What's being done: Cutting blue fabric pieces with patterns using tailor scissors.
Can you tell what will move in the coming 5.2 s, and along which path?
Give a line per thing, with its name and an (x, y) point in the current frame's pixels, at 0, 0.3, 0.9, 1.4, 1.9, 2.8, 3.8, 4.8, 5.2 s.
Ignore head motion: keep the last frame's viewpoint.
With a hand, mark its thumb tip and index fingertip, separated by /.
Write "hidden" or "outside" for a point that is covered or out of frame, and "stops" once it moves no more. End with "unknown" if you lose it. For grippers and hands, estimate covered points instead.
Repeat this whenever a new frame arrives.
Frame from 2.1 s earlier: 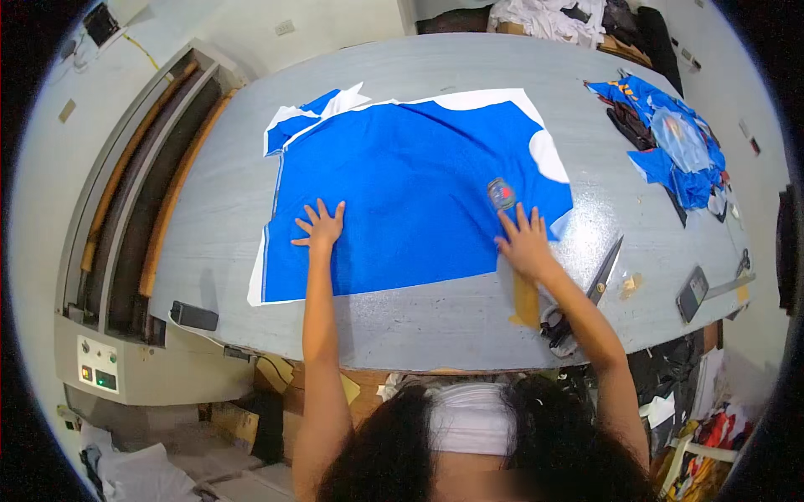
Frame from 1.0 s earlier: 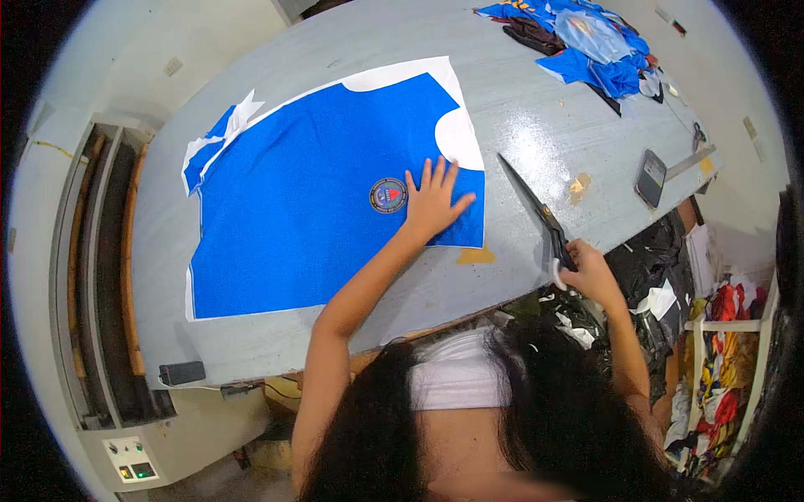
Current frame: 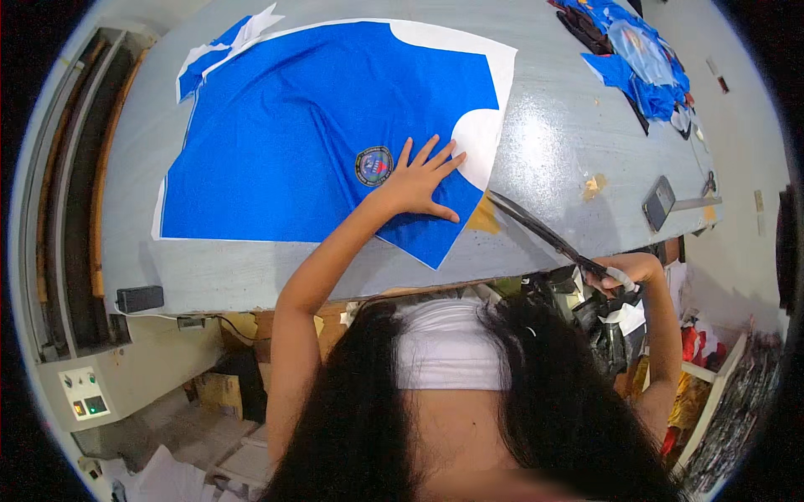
large black tailor scissors: (572, 254) (556, 245) (543, 227) (539, 226) (534, 234) (526, 243) (511, 229) (503, 229) (497, 233)
right hand: (604, 287)/(593, 285) (587, 284)/(572, 278) (568, 267)/(565, 255) (555, 258)/(570, 260) (550, 266)/(566, 273) (535, 281)/(548, 287) (516, 259)/(530, 266) (504, 264)/(522, 280) (497, 269)/(513, 282)

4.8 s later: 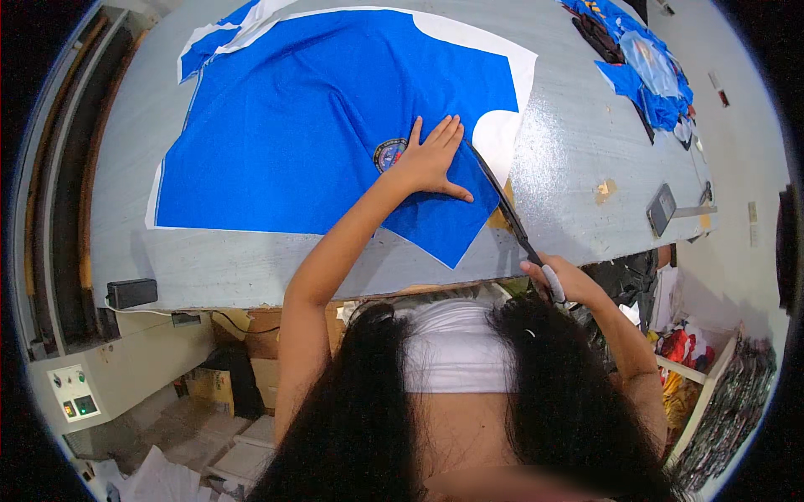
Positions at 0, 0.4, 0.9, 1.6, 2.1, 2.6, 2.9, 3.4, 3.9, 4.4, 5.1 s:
blue shirt panel with round logo: (346, 133) (346, 133) (347, 137) (346, 155) (341, 154) (338, 156) (336, 156) (333, 158) (329, 157) stops
large black tailor scissors: (518, 228) (513, 233) (514, 238) (532, 225) (524, 210) (508, 199) (509, 205) (507, 210) (504, 201) (490, 187) (490, 187)
right hand: (522, 264)/(536, 280) (516, 269)/(527, 282) (516, 276)/(524, 281) (539, 262)/(555, 273) (534, 246)/(549, 252) (517, 233)/(532, 245) (516, 238)/(531, 250) (512, 245)/(530, 257) (502, 232)/(526, 249) (484, 216)/(498, 221) (486, 217)/(506, 234)

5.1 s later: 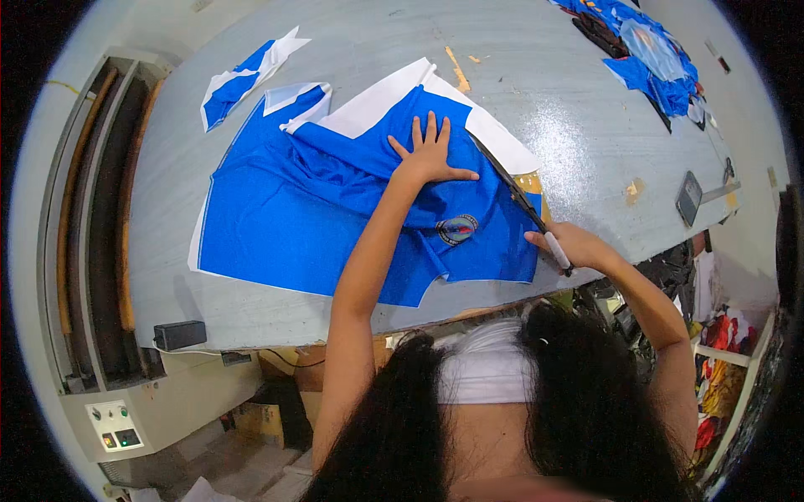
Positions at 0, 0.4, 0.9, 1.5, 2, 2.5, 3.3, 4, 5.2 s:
large black tailor scissors: (526, 206) (529, 207) (521, 196) (520, 196) (519, 193) (507, 176) (507, 176) (509, 176) (571, 251)
left hand: (477, 183)/(442, 119) (480, 171)/(444, 122) (467, 167)/(455, 120) (466, 174)/(449, 119) (469, 156)/(438, 117) (458, 147)/(442, 112) unknown
right hand: (526, 236)/(547, 249) (531, 237)/(549, 251) (522, 223)/(546, 242) (521, 227)/(550, 243) (524, 224)/(550, 245) (506, 203)/(539, 231) (507, 200)/(541, 226) (509, 200)/(540, 225) (577, 287)/(578, 303)

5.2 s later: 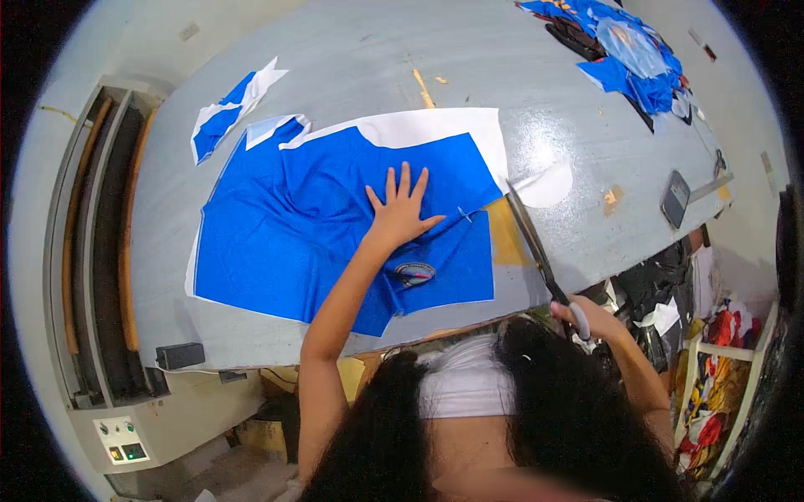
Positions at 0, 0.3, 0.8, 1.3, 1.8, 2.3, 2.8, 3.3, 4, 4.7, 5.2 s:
large black tailor scissors: (544, 266) (542, 268) (534, 239) (530, 244) (525, 235) (520, 228) (513, 217) (503, 201) (494, 182) (485, 158) (573, 281)
white fabric offcut: (543, 184) (543, 184) (543, 184) (543, 184) (543, 184) (543, 184) (543, 184) (543, 184) (543, 184) (564, 213) (579, 237)
left hand: (441, 208)/(424, 174) (483, 202)/(480, 165) (480, 194)/(454, 143) unknown
right hand: (550, 303)/(555, 318) (546, 300)/(550, 311) (534, 268)/(550, 285) (531, 276)/(551, 289) (524, 263)/(546, 277) (520, 255)/(541, 270) (516, 239)/(540, 260) (510, 221)/(530, 244) (498, 199)/(528, 225) (478, 172)/(505, 198) (549, 265)/(530, 276)

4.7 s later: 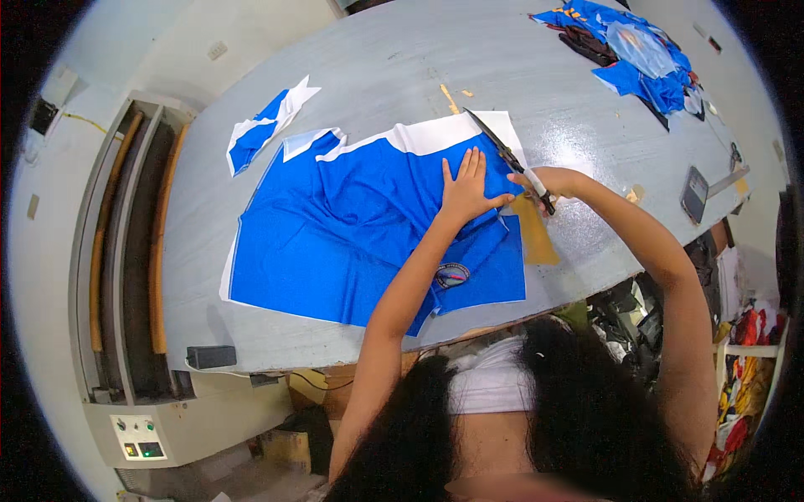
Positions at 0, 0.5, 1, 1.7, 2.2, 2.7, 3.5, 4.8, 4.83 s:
blue shirt panel with round logo: (377, 223) (384, 221) (388, 223) (382, 229) (407, 233) (444, 229) (451, 219) (444, 157) (449, 162)
large black tailor scissors: (513, 162) (599, 270) (636, 205) (650, 186) stops
white fabric offcut: (585, 210) (603, 232) hidden hidden hidden hidden hidden hidden hidden
left hand: (511, 201)/(478, 152) (508, 200)/(484, 156) (596, 299)/(603, 289) (511, 305)/(521, 280) (474, 262)/(474, 254) (426, 214)/(396, 196) (455, 305)/(436, 254) (434, 191)/(420, 164) (452, 206)/(440, 175)
right hand: (507, 178)/(533, 202) (577, 263)/(559, 276) (630, 232)/(616, 239) (595, 179)/(610, 159) (557, 192)/(549, 179) (591, 265)/(595, 251) (541, 248)/(527, 203) (559, 188)/(554, 158) (565, 207)/(558, 176)

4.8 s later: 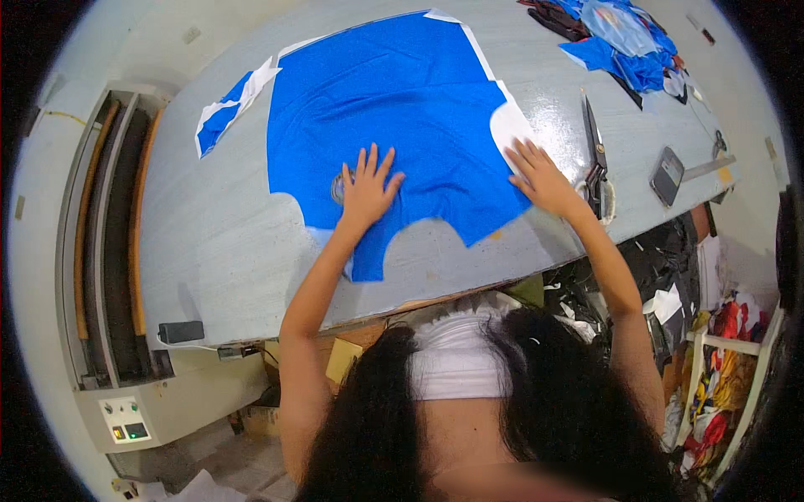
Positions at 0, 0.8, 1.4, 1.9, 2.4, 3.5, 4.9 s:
blue shirt panel with round logo: (392, 136) (404, 133) (415, 136) (411, 139) (408, 139) (403, 143) hidden
large black tailor scissors: (599, 166) (600, 218) (581, 286) (572, 274) (570, 269) (552, 250) (520, 224)
left hand: (398, 179)/(386, 149) (523, 215)/(529, 193) (521, 234)/(520, 181) (522, 236)/(514, 178) (521, 238)/(515, 178) (519, 229)/(499, 165) unknown
right hand: (518, 179)/(510, 148) (596, 256)/(608, 247) (577, 351)/(584, 340) (569, 328)/(579, 319) (571, 321)/(583, 322) (559, 301)/(572, 289) (534, 275)/(561, 283)

